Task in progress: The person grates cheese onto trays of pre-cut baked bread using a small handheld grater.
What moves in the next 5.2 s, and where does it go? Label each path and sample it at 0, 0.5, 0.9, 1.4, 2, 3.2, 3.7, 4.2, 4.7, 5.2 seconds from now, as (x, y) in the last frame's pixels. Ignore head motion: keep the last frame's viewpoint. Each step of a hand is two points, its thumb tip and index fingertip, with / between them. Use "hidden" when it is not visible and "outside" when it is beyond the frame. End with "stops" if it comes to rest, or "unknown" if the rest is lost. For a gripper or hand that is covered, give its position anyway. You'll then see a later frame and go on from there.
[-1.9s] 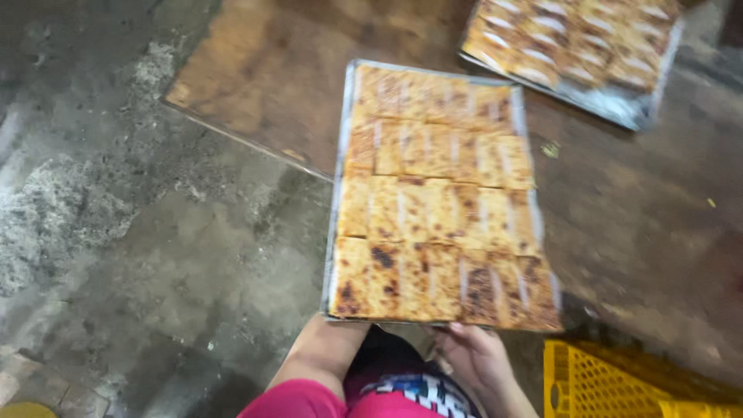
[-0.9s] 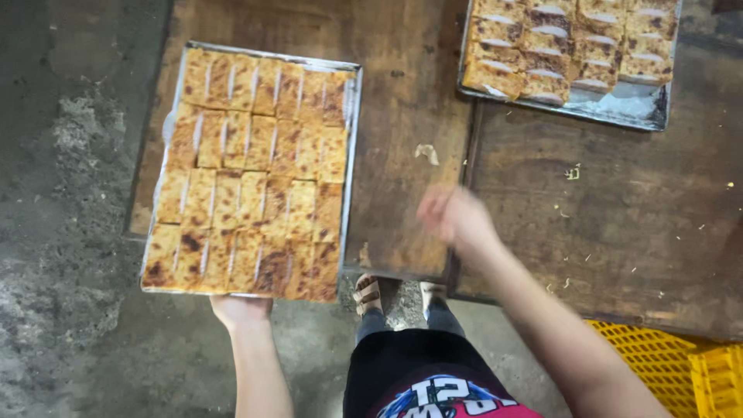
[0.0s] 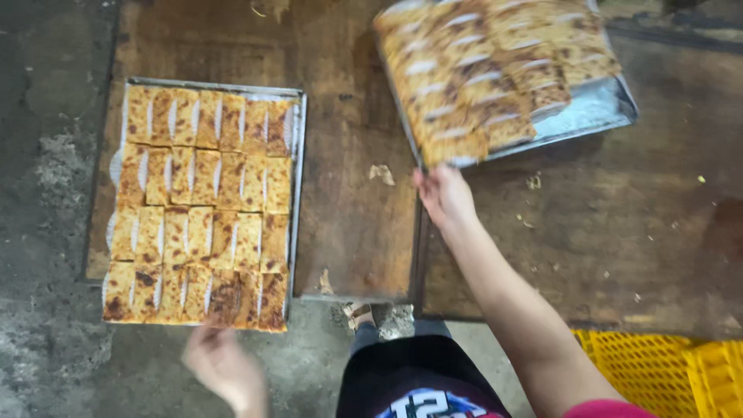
full metal tray of sliced baked bread: (203, 206) (203, 206) (203, 206) (204, 200) (276, 230) stops
partly filled metal tray of sliced bread: (502, 72) (459, 204) (409, 223) (380, 202) (458, 254) stops
small metal handheld grater: hidden hidden hidden hidden hidden outside (681, 294) (662, 346) outside outside
yellow block of cheese: hidden hidden hidden hidden hidden outside outside outside (523, 329) (358, 393)
left hand: (234, 328)/(222, 315) (377, 316)/(378, 294) (359, 329)/(359, 315) (286, 303)/(283, 293) (329, 298)/(331, 294) outside (696, 357)/(676, 340) (681, 408)/(664, 392) outside outside
right hand: (435, 166)/(437, 159) (517, 322)/(511, 322) (501, 313)/(499, 314) (471, 301)/(466, 301) (567, 320)/(571, 318) outside outside outside (549, 301)/(502, 311) (374, 368)/(338, 364)

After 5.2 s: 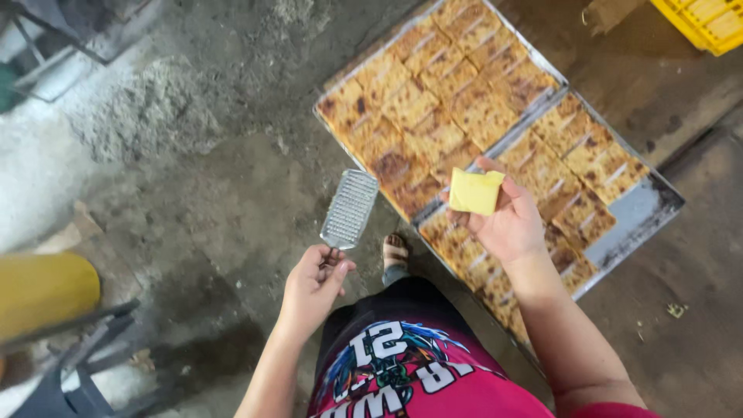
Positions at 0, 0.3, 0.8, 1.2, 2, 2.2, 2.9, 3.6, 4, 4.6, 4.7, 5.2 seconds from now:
small metal handheld grater: (348, 210) (336, 176) (403, 82) (415, 85) (436, 91) (432, 67) outside outside outside (469, 6) outside (494, 29)
yellow block of cheese: (475, 192) (523, 199) outside outside (668, 154) (525, 75) outside outside outside outside outside (505, 23)
left hand: (344, 261)/(340, 253) (325, 230)/(324, 217) (413, 159)/(409, 151) (517, 169)/(506, 160) (414, 119)/(417, 118) (409, 97)/(411, 100) (433, 14)/(436, 21) (435, 0)/(440, 7) (445, 11)/(449, 18) (462, 23)/(467, 27) (465, 20)/(470, 26) (478, 61)/(479, 64)
right hand: (512, 175)/(482, 157) (563, 188)/(532, 174) outside outside (737, 153)/(699, 146) (549, 59)/(539, 56) outside outside outside outside outside (485, 22)/(487, 5)

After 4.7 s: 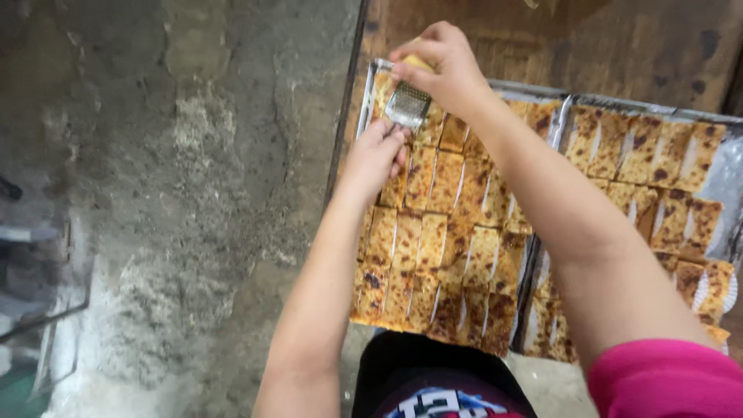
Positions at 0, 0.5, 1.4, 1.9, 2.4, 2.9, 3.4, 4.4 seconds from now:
small metal handheld grater: (409, 102) (435, 119) (447, 132) (449, 117) (478, 126) (495, 135) (508, 127) (448, 149)
yellow block of cheese: (417, 64) (445, 124) (467, 120) (472, 92) (490, 132) (514, 118) (510, 146) (494, 129)
left hand: (401, 134)/(408, 134) (436, 159)/(438, 157) (446, 169)/(448, 166) (447, 157)/(450, 157) (472, 168)/(475, 167) (486, 179)/(486, 177) (496, 174)/(497, 175) (443, 191)/(446, 190)
right hand: (395, 76)/(396, 59) (424, 135)/(416, 113) (443, 138)/(447, 115) (456, 112)/(460, 86) (470, 132)/(477, 106) (490, 141)/(493, 122) (498, 140)/(502, 121) (472, 137)/(473, 116)

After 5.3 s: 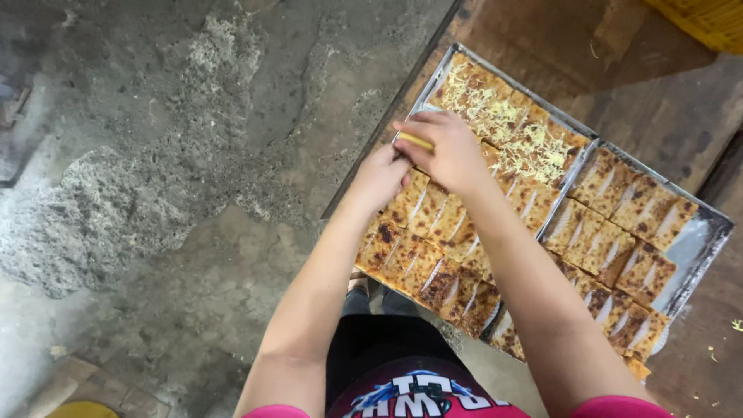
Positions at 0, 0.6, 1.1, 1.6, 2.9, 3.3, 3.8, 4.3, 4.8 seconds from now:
small metal handheld grater: (406, 136) (433, 144) (446, 139) (438, 137) (483, 174) (474, 171) (472, 161) (471, 169) (480, 190)
yellow block of cheese: (414, 140) (460, 120) (432, 166) (512, 125) (493, 169) (486, 154) (465, 175) (479, 159) (489, 170)
left hand: (407, 161)/(408, 166) (419, 180)/(419, 182) (428, 183)/(426, 183) (423, 173)/(425, 171) (472, 201)/(468, 201) (461, 195)/(460, 198) (448, 203)/(447, 203) (461, 198)/(460, 198) (471, 219)/(468, 214)
right hand: (407, 132)/(407, 115) (445, 128)/(446, 120) (434, 155)/(432, 142) (546, 117)/(521, 100) (485, 176)/(482, 160) (480, 163)/(475, 148) (468, 178)/(462, 161) (476, 167)/(470, 152) (484, 189)/(483, 174)

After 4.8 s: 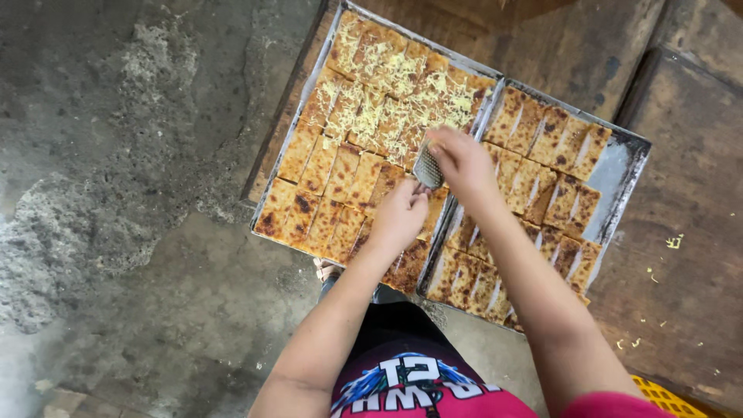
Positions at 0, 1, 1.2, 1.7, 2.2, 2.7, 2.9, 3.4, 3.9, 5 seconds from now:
small metal handheld grater: (430, 164) (441, 151) (435, 155) (396, 150) (295, 179) (284, 149) (284, 149) (296, 159) (318, 174) (327, 176)
yellow block of cheese: (434, 142) (433, 170) (442, 131) (452, 111) (276, 164) (288, 136) hidden hidden hidden (323, 158)
left hand: (425, 195)/(422, 189) (429, 189)/(427, 187) (424, 191)/(424, 190) (384, 192)/(384, 185) (294, 203)/(299, 200) (284, 175)/(290, 178) (286, 177)/(291, 181) (294, 187)/(299, 187) (317, 206)/(320, 203) (329, 208)/(332, 205)
right hand: (432, 162)/(429, 147) (434, 166)/(429, 150) (436, 153)/(431, 138) (477, 98)/(454, 92) (287, 177)/(271, 176) (284, 149)/(275, 138) (276, 158)/(265, 149) (292, 144)/(280, 133) (313, 169)/(303, 162) (324, 181)/(315, 175)

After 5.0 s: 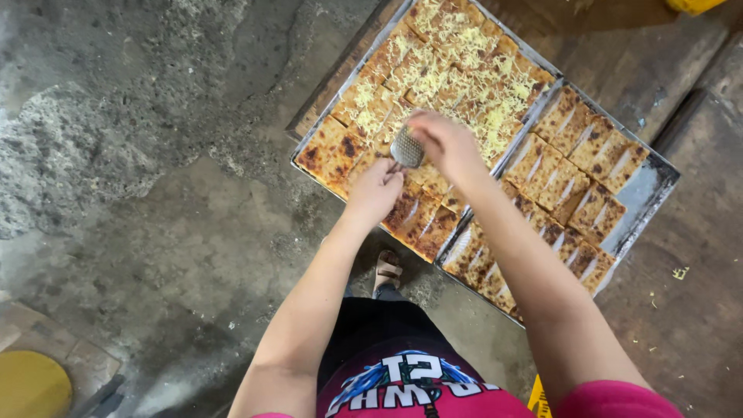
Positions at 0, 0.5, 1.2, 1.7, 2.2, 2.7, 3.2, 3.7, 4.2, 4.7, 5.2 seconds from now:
small metal handheld grater: (409, 145) (426, 156) (429, 156) (424, 158) (433, 161) (339, 154) (294, 130) (318, 156) (316, 137) (339, 152) (359, 153)
yellow block of cheese: (418, 125) (412, 159) (418, 156) (423, 146) (425, 158) (329, 149) (286, 124) (305, 145) hidden hidden hidden
left hand: (403, 177)/(403, 175) (413, 189)/(414, 189) (416, 190)/(413, 187) (415, 190)/(415, 189) (423, 198)/(422, 197) (333, 187)/(337, 185) (294, 162)/(299, 161) (315, 181)/(320, 181) (311, 180)/(317, 176) (333, 188)/(338, 184) (341, 196)/(342, 191)
right hand: (412, 148)/(405, 140) (415, 161)/(407, 154) (428, 170)/(414, 163) (432, 164)/(423, 161) (434, 171)/(424, 164) (335, 164)/(326, 157) (293, 136)/(284, 135) (312, 155)/(300, 148) (335, 112)/(333, 108) (335, 164)/(324, 159) (346, 177)/(333, 170)

